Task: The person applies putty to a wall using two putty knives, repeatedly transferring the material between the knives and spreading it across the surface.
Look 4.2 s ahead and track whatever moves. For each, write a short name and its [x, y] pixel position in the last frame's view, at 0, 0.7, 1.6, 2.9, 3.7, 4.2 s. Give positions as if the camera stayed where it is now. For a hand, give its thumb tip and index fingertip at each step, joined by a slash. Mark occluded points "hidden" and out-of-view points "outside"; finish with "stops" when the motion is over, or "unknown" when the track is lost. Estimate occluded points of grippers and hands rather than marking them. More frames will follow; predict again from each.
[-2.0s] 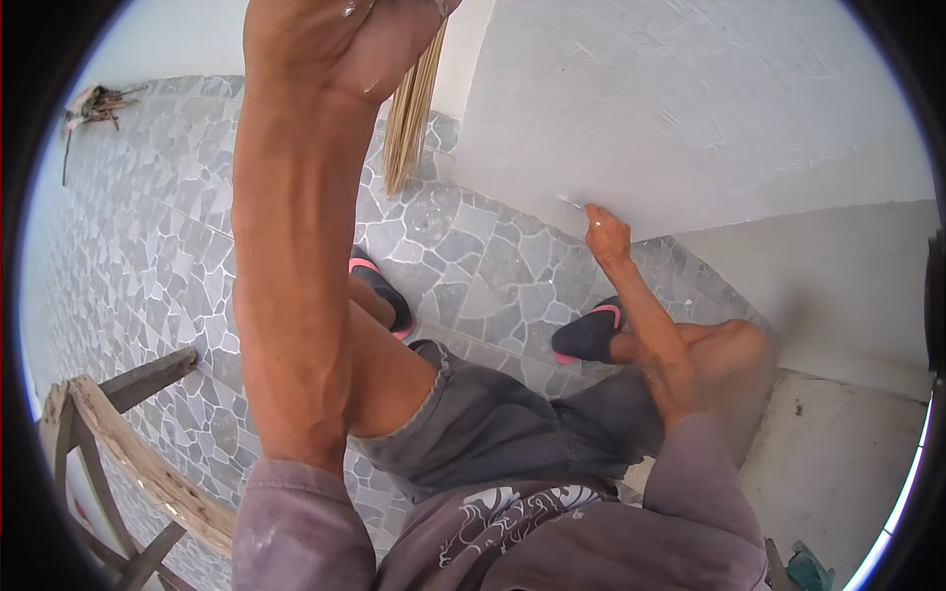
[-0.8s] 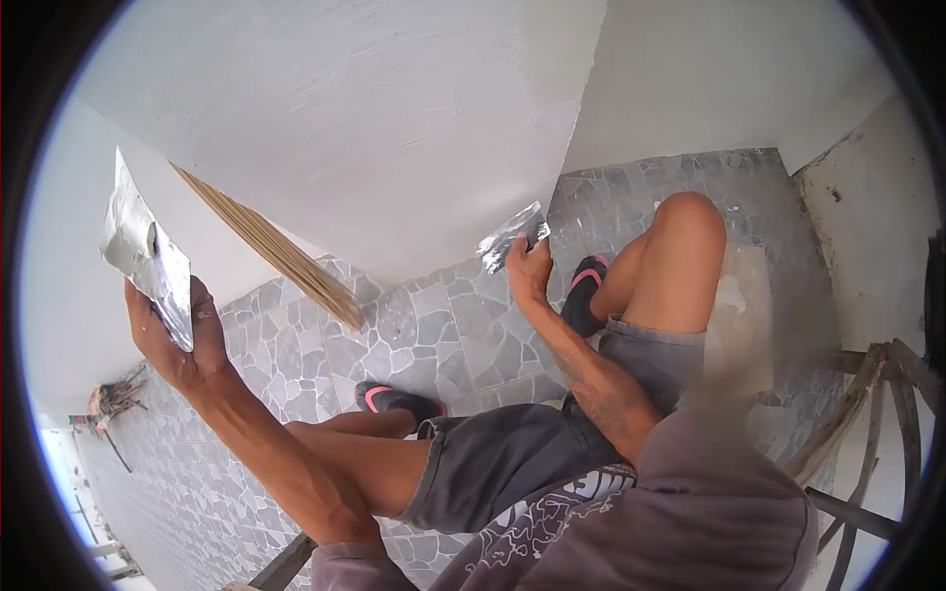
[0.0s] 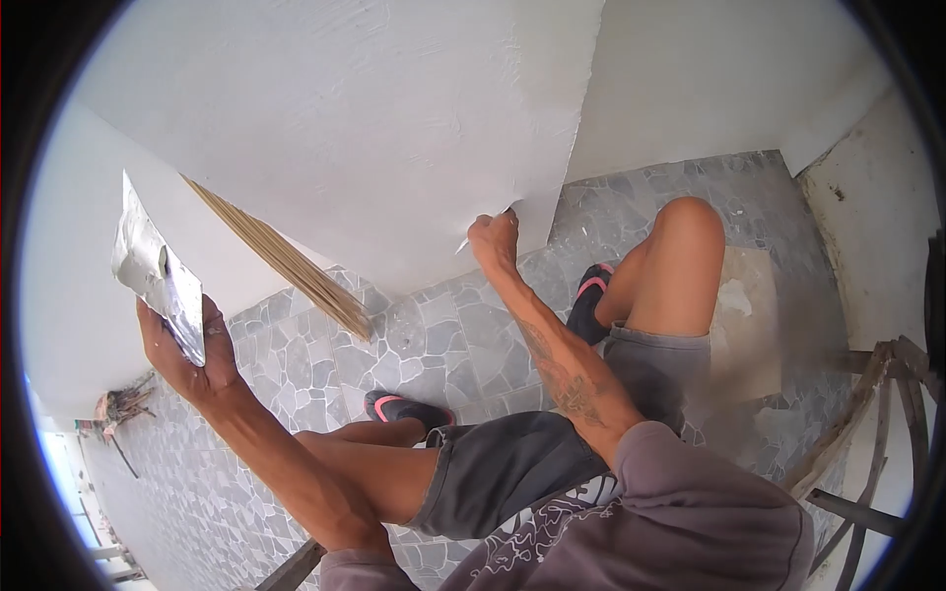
metal putty knife with rounded corners: [160, 269] [193, 254] [207, 243] [200, 247] [209, 242] [315, 224]
rectangular steel putty knife: [485, 229] [525, 251] [495, 278] outside outside [490, 43]
left hand: [153, 287]/[155, 263] [145, 278]/[168, 239] [153, 266]/[187, 226] [142, 269]/[180, 225] [154, 262]/[191, 221] [247, 223]/[298, 198]
right hand: [490, 219]/[499, 216] [535, 248]/[533, 243] [510, 266]/[503, 250] outside outside [524, 61]/[477, 28]

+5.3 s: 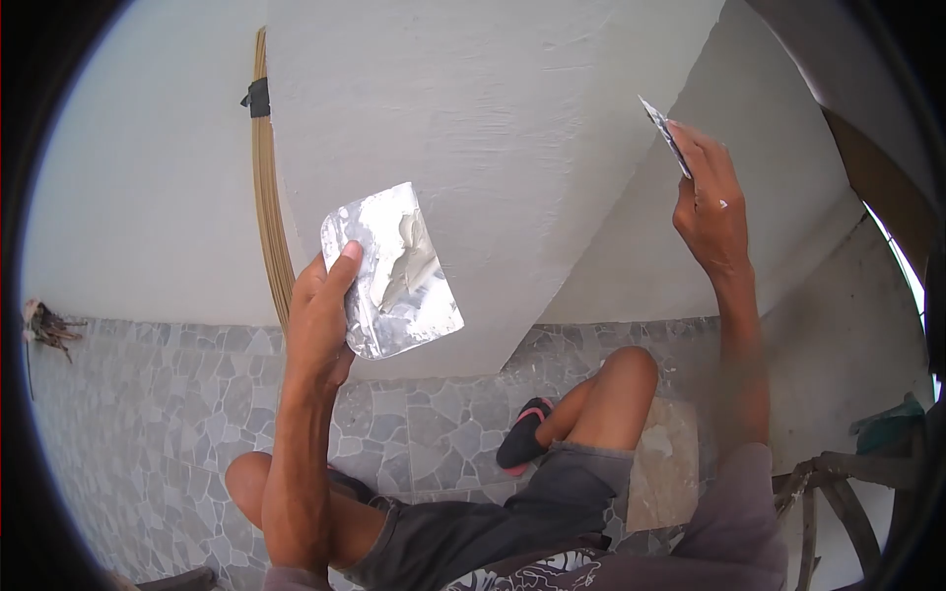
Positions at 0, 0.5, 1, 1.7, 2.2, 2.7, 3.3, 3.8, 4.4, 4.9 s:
metal putty knife with rounded corners: [393, 272] [392, 276] [394, 273] [392, 276] [396, 275] [395, 276] [443, 297] [429, 279] [435, 280] [421, 277]
rectangular steel putty knife: [668, 139] [642, 129] [581, 253] [606, 194] [661, 85] [586, 210] [596, 264] [475, 285] [482, 310] [550, 319]
left hand: [351, 243]/[372, 241] [353, 249]/[373, 250] [358, 243]/[374, 244] [354, 247]/[372, 245] [358, 247]/[377, 244] [356, 247]/[376, 246] [413, 268]/[428, 269] [427, 270]/[437, 273] [414, 257]/[423, 263] [386, 254]/[404, 250]
right hand: [691, 173]/[671, 128] [659, 155]/[641, 113] [594, 260]/[574, 230] [606, 207]/[593, 173] [678, 117]/[667, 74] [583, 221]/[575, 188] [599, 293]/[590, 254] [544, 314]/[492, 292] [525, 321]/[474, 313] [605, 302]/[541, 306]

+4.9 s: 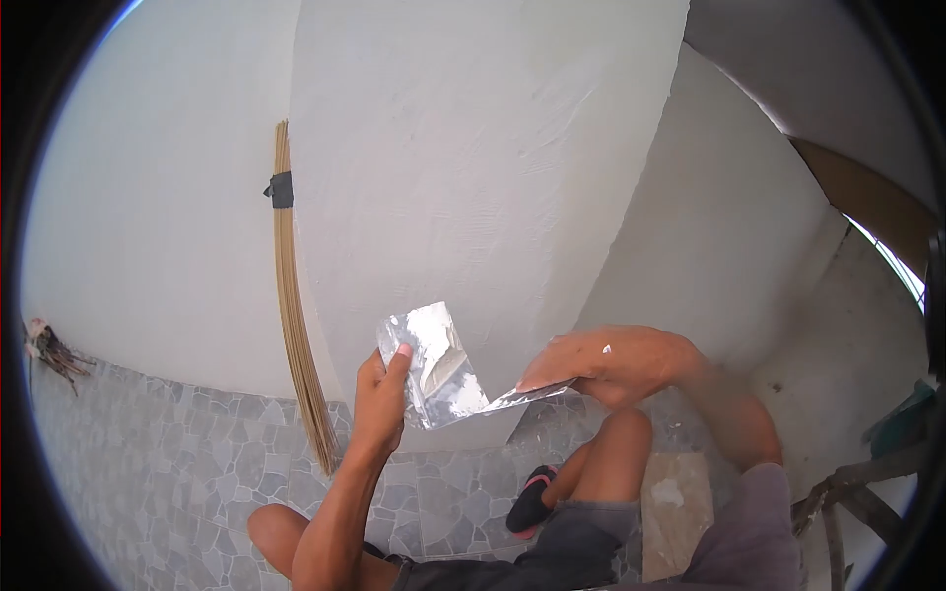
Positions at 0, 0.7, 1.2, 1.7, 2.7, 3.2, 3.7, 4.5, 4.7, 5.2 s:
rectangular steel putty knife: [532, 394] outside [586, 16] [575, 80] [577, 18] [559, 201] [554, 168] [578, 211] [648, 46] [553, 185]
right hand: [575, 379]/[524, 386] [645, 16]/outside [630, 37]/[601, 12] [602, 102]/[579, 65] [607, 50]/[592, 16] [581, 207]/[559, 176] [565, 175]/[548, 143] [601, 211]/[579, 181] [652, 85]/[651, 51] [578, 178]/[557, 149]

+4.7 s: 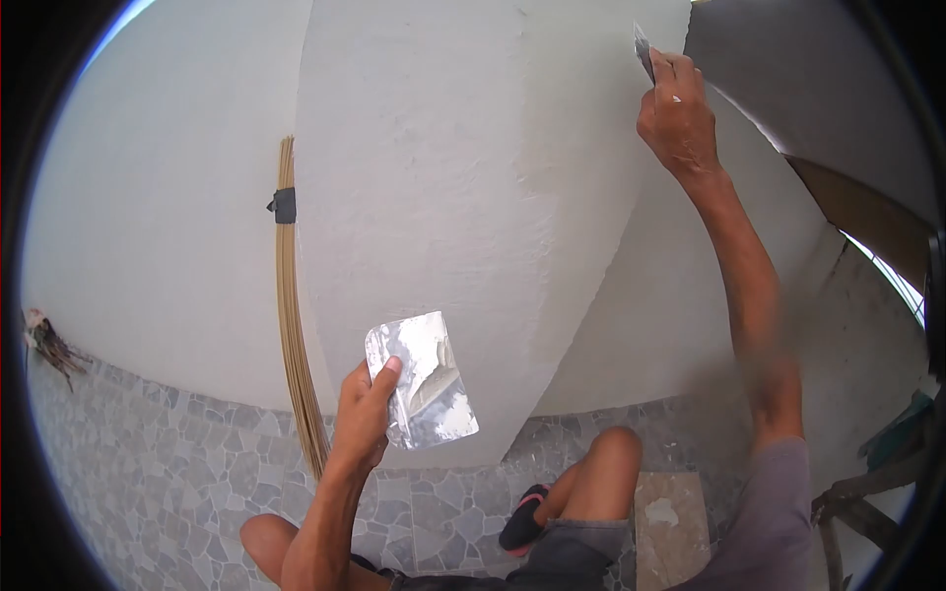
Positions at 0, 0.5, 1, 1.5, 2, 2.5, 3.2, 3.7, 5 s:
rectangular steel putty knife: [645, 53] [547, 198] [536, 125] [620, 59] [659, 84] [608, 184] [621, 107] [673, 51] [592, 98]
right hand: [649, 94]/[647, 58] [572, 191]/[551, 161] [557, 134]/[535, 102] [637, 92]/[630, 58] [671, 122]/[660, 84] [627, 197]/[606, 165] [646, 136]/[633, 97] [676, 84]/[671, 51] [635, 108]/[611, 80]

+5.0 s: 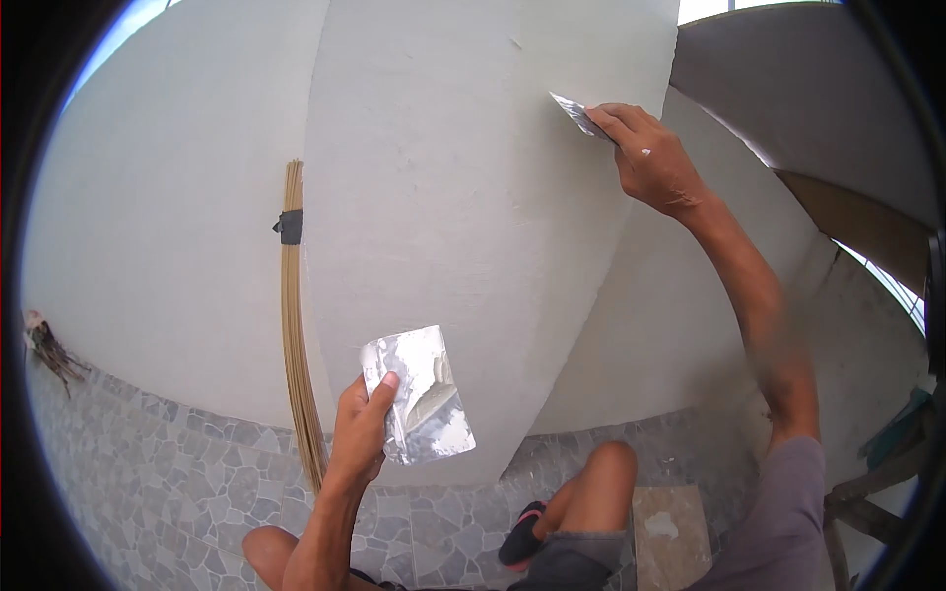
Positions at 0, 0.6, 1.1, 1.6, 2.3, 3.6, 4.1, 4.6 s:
rectangular steel putty knife: [582, 118] [649, 59] [646, 100] [665, 70] [574, 109] [649, 67] [590, 235] [542, 348]
right hand: [624, 127]/[600, 100] [670, 86]/[650, 62] [671, 128]/[649, 93] [679, 104]/[662, 68] [601, 135]/[581, 95] [672, 100]/[656, 65] [608, 250]/[587, 218] [541, 378]/[534, 353]

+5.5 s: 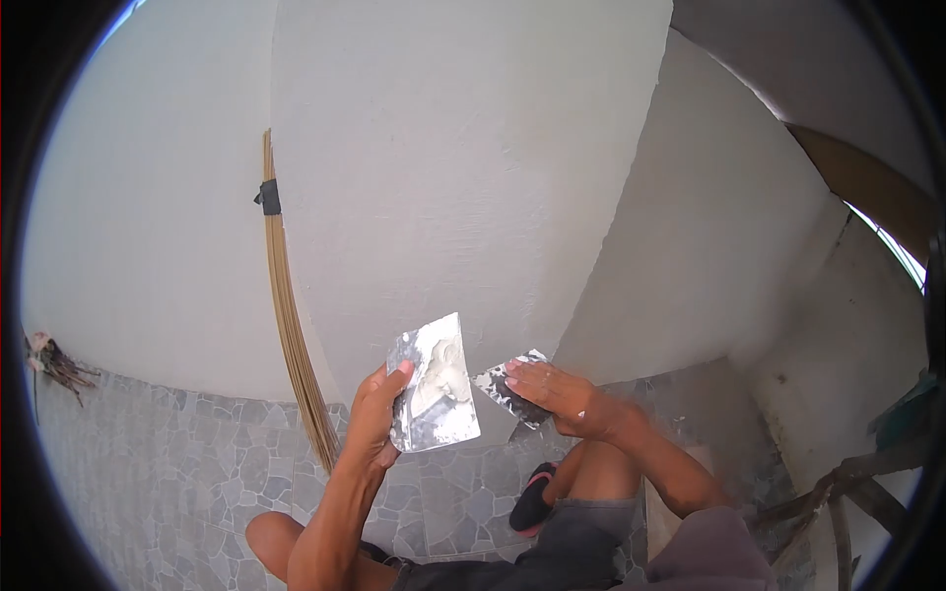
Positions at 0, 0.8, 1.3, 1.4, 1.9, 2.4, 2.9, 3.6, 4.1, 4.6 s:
metal putty knife with rounded corners: [435, 384] [416, 375] [414, 373] [415, 375] [414, 375] [412, 375] [403, 375] [439, 373] [467, 382] [461, 400]
rectangular steel putty knife: [516, 389] [666, 13] outside [537, 36] outside [548, 198] [494, 365] [483, 425] [505, 412] [498, 418]
left hand: [404, 360]/[421, 355] [387, 351]/[401, 340] [384, 353]/[398, 340] [384, 353]/[399, 341] [384, 351]/[398, 339] [379, 352]/[394, 339] [364, 354]/[383, 340] [430, 410]/[415, 377] [458, 422]/[456, 386] [455, 440]/[451, 408]
right hand: [545, 396]/[508, 380] [677, 41]/[670, 16] [593, 21]/outside [575, 55]/[546, 25] [619, 4]/outside [569, 213]/[532, 183] [540, 378]/[498, 353] [490, 430]/[481, 418] [513, 412]/[505, 408] [509, 411]/[495, 407]

